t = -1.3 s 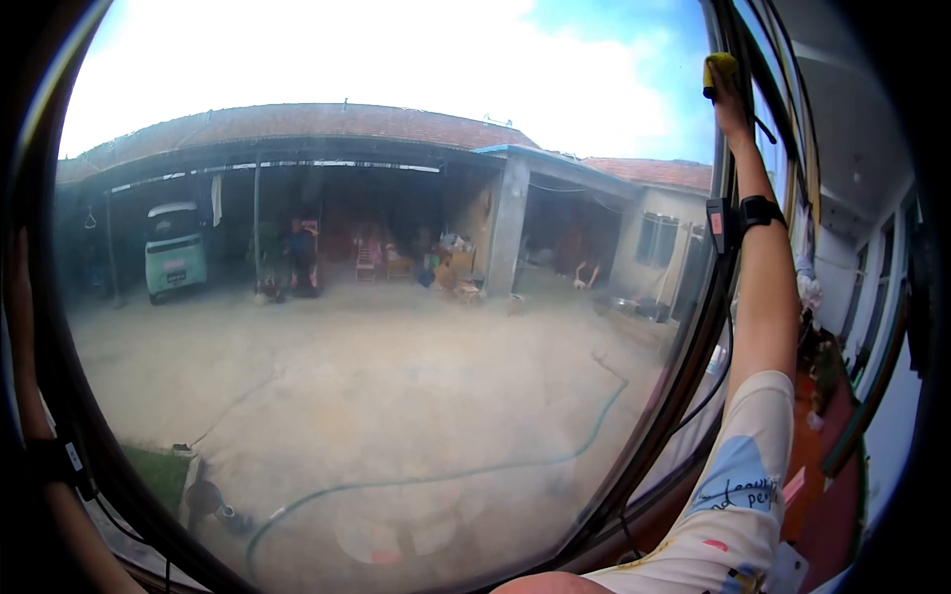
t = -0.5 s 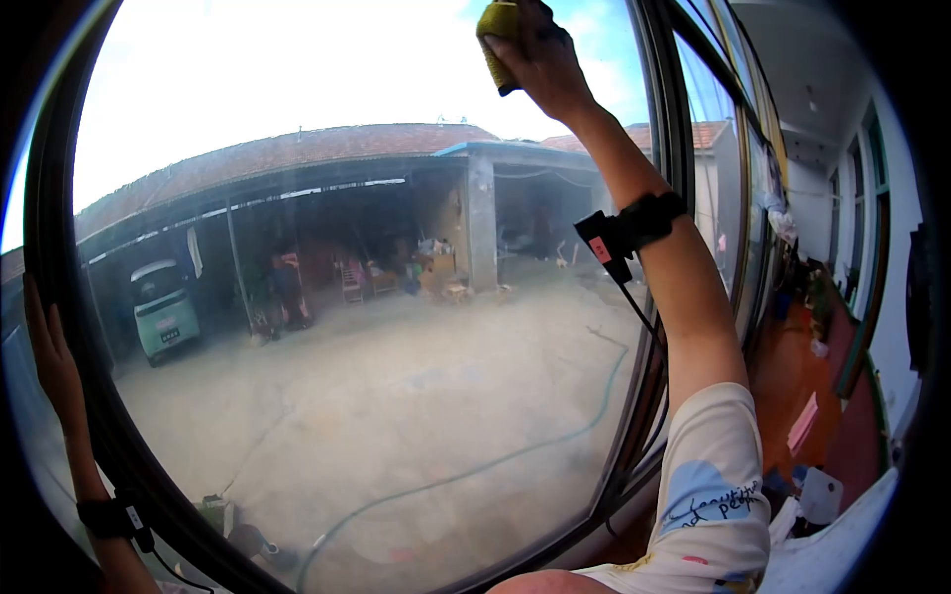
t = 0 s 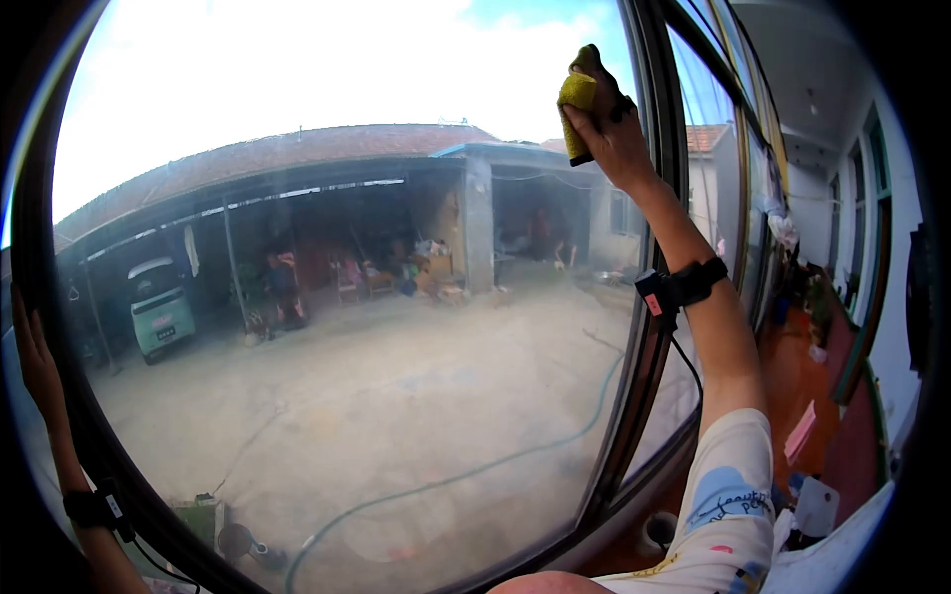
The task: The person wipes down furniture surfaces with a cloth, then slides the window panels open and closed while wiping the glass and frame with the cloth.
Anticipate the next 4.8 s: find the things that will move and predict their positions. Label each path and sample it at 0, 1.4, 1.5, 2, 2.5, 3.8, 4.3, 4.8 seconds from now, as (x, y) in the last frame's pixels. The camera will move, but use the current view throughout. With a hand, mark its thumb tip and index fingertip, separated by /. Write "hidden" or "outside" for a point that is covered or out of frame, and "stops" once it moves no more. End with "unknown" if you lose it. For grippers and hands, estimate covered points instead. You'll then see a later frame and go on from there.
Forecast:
yellow cloth with black edging: (585, 101) (98, 227) (82, 241) (140, 434) (191, 439) (96, 345) (276, 537) (155, 396)
left hand: (39, 321)/(25, 294) (53, 303)/(31, 276) (53, 305)/(34, 276) (175, 502)/(150, 445) (240, 446)/(176, 400) (110, 336)/(98, 304) (294, 549)/(289, 529) (189, 426)/(165, 381)
right hand: (567, 114)/(577, 72) (58, 152)/(74, 92) (50, 216)/(55, 152) (191, 479)/(205, 479) (364, 519)/(344, 509) (499, 498)/(504, 474) (481, 521)/(482, 499) (502, 520)/(504, 497)

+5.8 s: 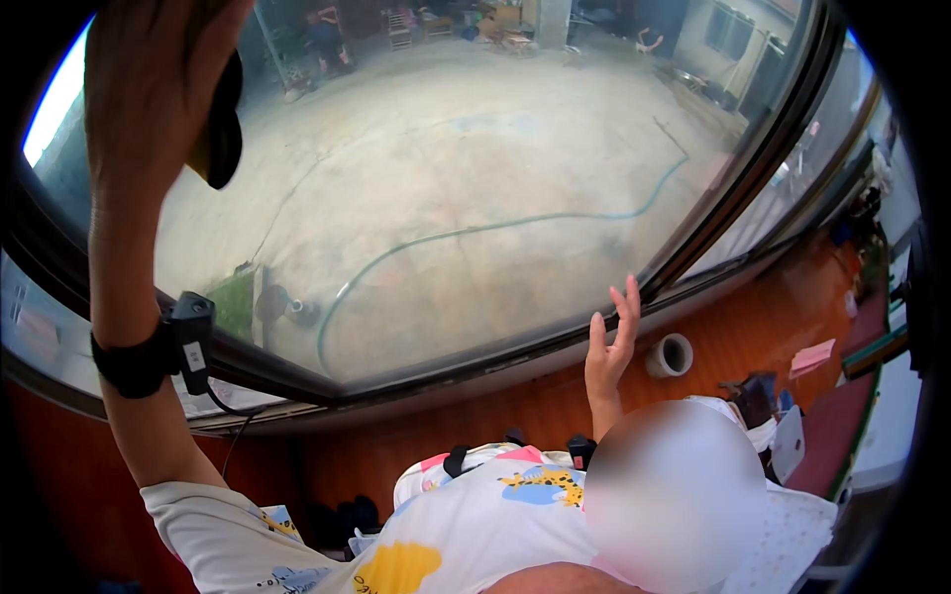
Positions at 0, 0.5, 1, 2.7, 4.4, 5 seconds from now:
yellow cloth with black edging: (212, 126) (427, 301) outside (548, 264) (719, 77) (669, 204)
left hand: (247, 21)/outside (410, 312)/(444, 289) unknown
right hand: (600, 314)/(613, 289) (579, 333)/(587, 307) (629, 310)/(637, 287) (634, 358)/(635, 341) (711, 310)/(714, 294) (641, 234)/(671, 204)

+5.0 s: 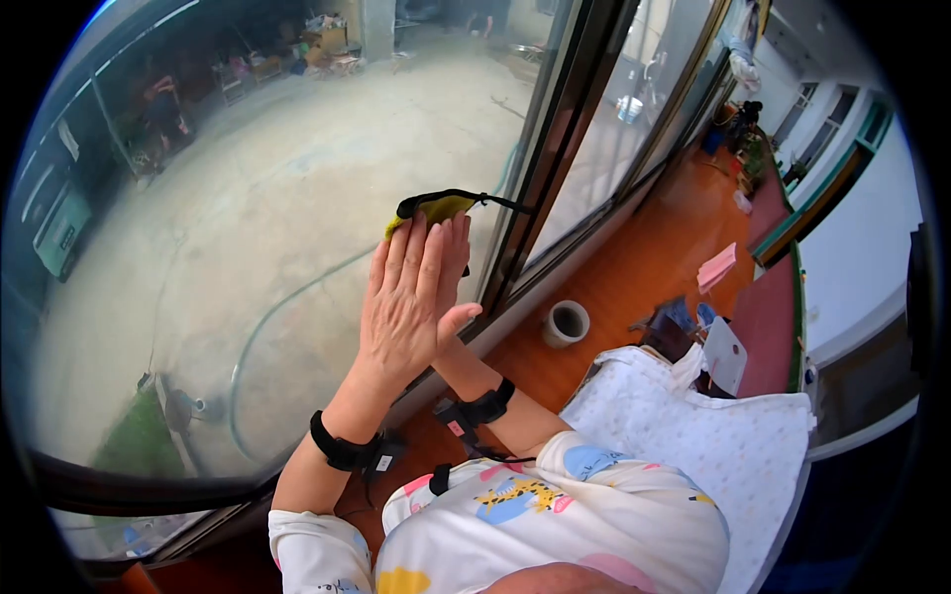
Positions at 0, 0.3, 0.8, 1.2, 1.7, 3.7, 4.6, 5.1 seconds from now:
yellow cloth with black edging: (431, 215) (467, 116) (521, 76) (481, 175) outside hidden (526, 268) outside
left hand: (480, 302)/(437, 225) (367, 438)/(335, 391) (322, 452)/(294, 419) (325, 456)/(298, 425) (315, 450)/(285, 421) (318, 437)/(285, 414) (309, 468)/(283, 439) (329, 444)/(301, 418)
right hand: (411, 261)/(442, 209) (432, 139)/(482, 89) (494, 108)/(534, 59) (452, 204)/(483, 152) outside unknown

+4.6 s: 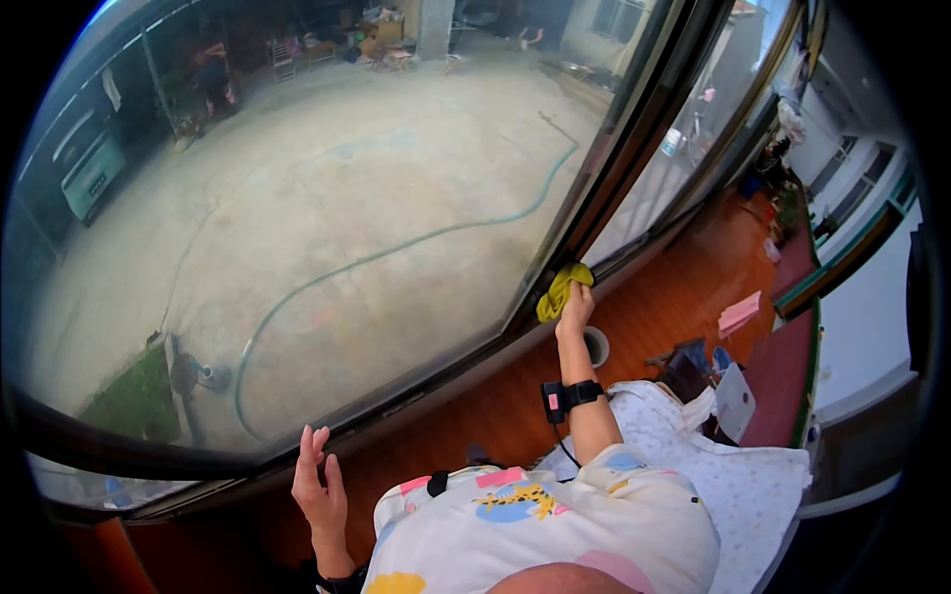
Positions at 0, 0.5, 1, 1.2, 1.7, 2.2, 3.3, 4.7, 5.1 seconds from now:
yellow cloth with black edging: (563, 291) (711, 30) (716, 21) (717, 18) (614, 218) (650, 159) (530, 340) (612, 315) (594, 315)
left hand: (326, 458)/(306, 427) (349, 437)/(326, 408) (371, 411)/(345, 385) (367, 409)/(343, 380) (368, 423)/(351, 391) (344, 453)/(323, 425) (509, 364)/(501, 326) (605, 312)/(586, 274) (594, 297)/(586, 296)
right hand: (576, 279)/(571, 273) (694, 38)/(699, 19) unknown

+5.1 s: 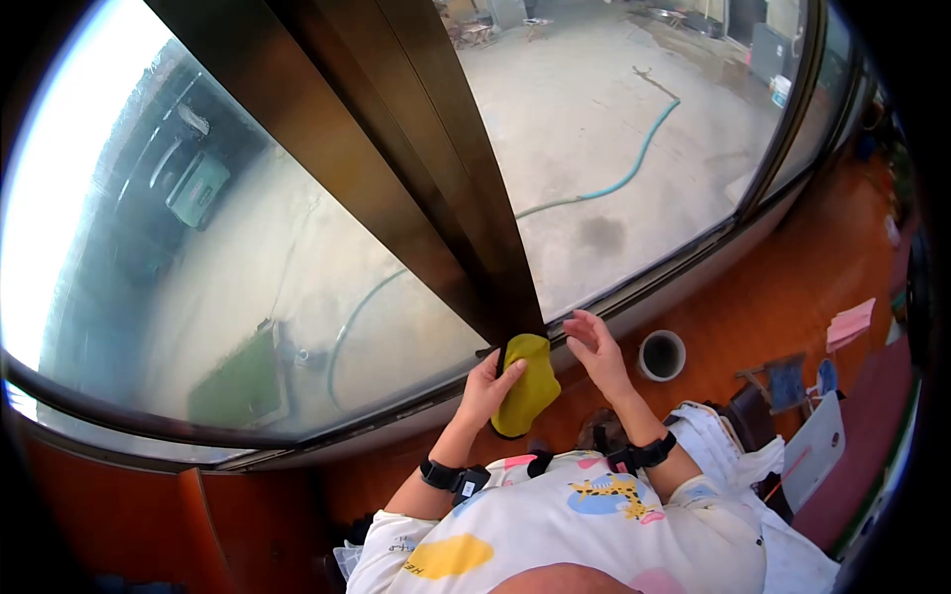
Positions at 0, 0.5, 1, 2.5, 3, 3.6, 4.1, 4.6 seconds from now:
yellow cloth with black edging: (523, 383) (537, 345) (566, 358) (537, 209) (550, 250) (539, 318) (557, 328) (531, 327)
left hand: (523, 362)/(526, 355) (532, 340)/(506, 321) (561, 375)/(547, 363) (479, 120)/(387, 61) (481, 112)/(345, 63) (413, 106)/(278, 93) (344, 145)/(254, 121) (296, 181)/(231, 153)
right hand: (570, 341)/(577, 311) (569, 325)/(554, 307) (574, 332)/(556, 322) (547, 217)/(541, 180) (566, 251)/(547, 228) (554, 324)/(537, 303) (565, 327)/(554, 318) (549, 327)/(535, 322)

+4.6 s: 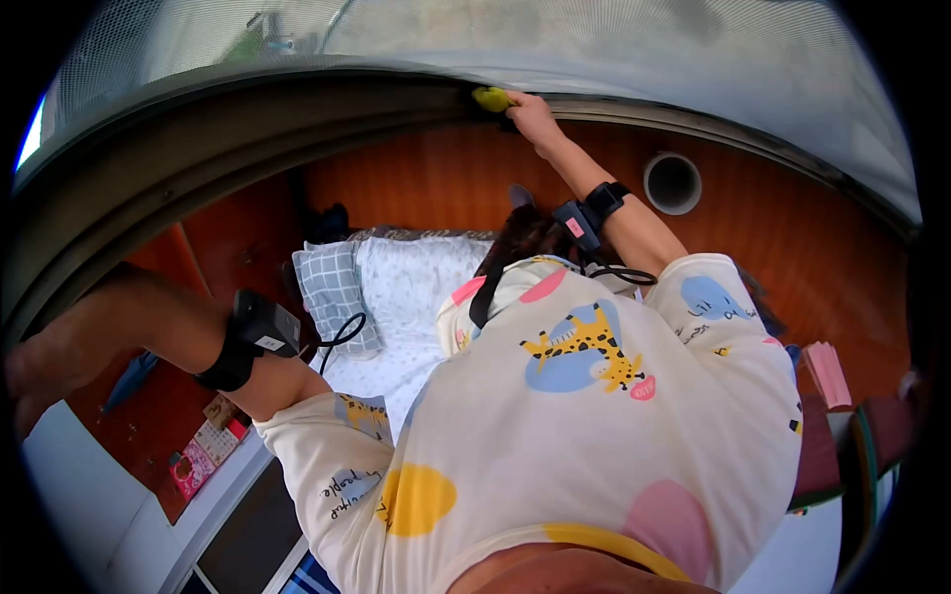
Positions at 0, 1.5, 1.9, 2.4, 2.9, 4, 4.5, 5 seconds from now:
yellow cloth with black edging: (490, 99) (471, 113) (488, 111) (237, 206) (452, 124) hidden hidden (199, 449)
right hand: (515, 110)/(501, 94) (484, 125)/(483, 108) (494, 115)/(488, 91) (299, 197)/(238, 189) (481, 141)/(455, 115) unknown

